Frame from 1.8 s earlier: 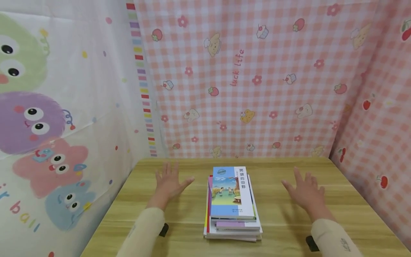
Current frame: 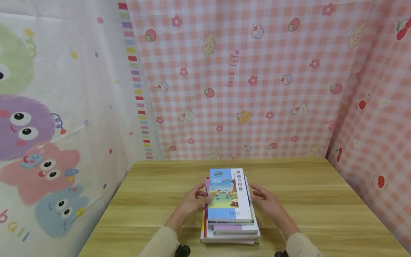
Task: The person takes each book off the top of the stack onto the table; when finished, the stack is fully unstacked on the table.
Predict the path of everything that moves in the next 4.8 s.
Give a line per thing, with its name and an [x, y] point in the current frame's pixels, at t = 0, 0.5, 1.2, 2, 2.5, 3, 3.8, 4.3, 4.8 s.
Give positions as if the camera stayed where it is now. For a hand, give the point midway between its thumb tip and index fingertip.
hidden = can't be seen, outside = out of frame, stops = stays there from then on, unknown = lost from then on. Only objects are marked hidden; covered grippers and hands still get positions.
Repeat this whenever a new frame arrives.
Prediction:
light blue and white book: [229, 193] [229, 194] [223, 196] [201, 171] [184, 161] [188, 170] [187, 174] stops
left hand: [208, 187] [211, 192] [208, 194] [187, 173] [173, 164] [177, 172] [185, 171] [202, 185] [211, 188]

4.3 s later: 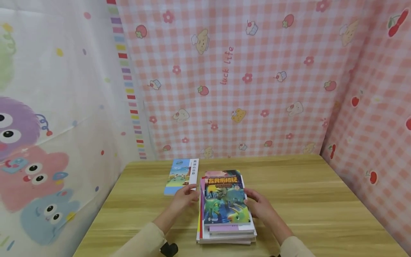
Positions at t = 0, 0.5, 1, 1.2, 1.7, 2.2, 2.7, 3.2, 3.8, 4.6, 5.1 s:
dark green dinosaur book: [225, 199] [224, 201] [210, 202] [211, 201] [210, 200] [209, 200] [208, 199] [196, 188] [168, 177] [146, 178] [146, 181]
left hand: [198, 185] [207, 188] [196, 191] [196, 198] [196, 196] [196, 195] [195, 193] [184, 185] [157, 176] [136, 178] [135, 180]

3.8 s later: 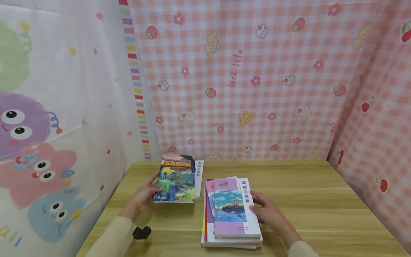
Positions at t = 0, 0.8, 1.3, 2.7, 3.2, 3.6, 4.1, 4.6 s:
dark green dinosaur book: [176, 178] [153, 179] stops
pink book with blue whale picture: [235, 206] [235, 206] [235, 206] [235, 206] [235, 206] [235, 206] [233, 213] [227, 210]
left hand: [163, 177] [141, 178] [139, 180] [150, 171] [172, 175] [194, 184] [209, 194] [207, 196]

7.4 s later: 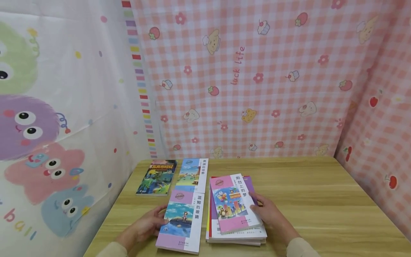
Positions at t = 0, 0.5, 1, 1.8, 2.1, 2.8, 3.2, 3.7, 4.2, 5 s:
pink book with colorful balcony picture: [233, 203] [233, 203] [233, 203] [233, 203] [233, 203] [224, 202] [219, 199] [210, 196] [199, 193] [167, 201]
left hand: [170, 208] [170, 209] [169, 202] [202, 192] [211, 192] [207, 190] [201, 188] [195, 185] [184, 182] [154, 189]

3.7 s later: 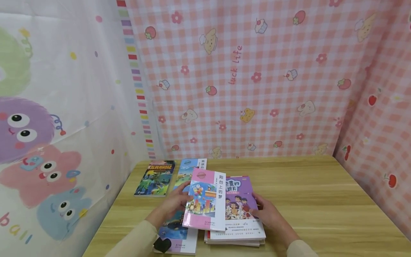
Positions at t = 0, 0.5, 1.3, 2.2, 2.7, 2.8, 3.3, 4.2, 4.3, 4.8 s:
pink book with colorful balcony picture: [205, 198] [194, 196] [163, 204] [136, 223] [138, 223] [138, 223] [134, 222] stops
left hand: [193, 185] [182, 183] [152, 190] [128, 209] [131, 211] [132, 210] [133, 205] [176, 188] [188, 189] [209, 197]

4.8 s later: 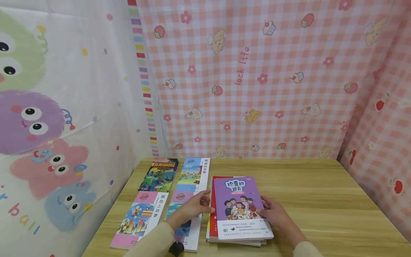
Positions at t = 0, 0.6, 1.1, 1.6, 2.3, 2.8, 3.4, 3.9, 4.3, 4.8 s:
purple book with cartoon children: [241, 207] [242, 207] [245, 208] [255, 193] [276, 176] [278, 177] [275, 180] stops
right hand: [255, 200] [257, 203] [260, 202] [268, 186] [288, 170] [289, 172] [293, 172] [277, 173] [263, 182] [253, 195]

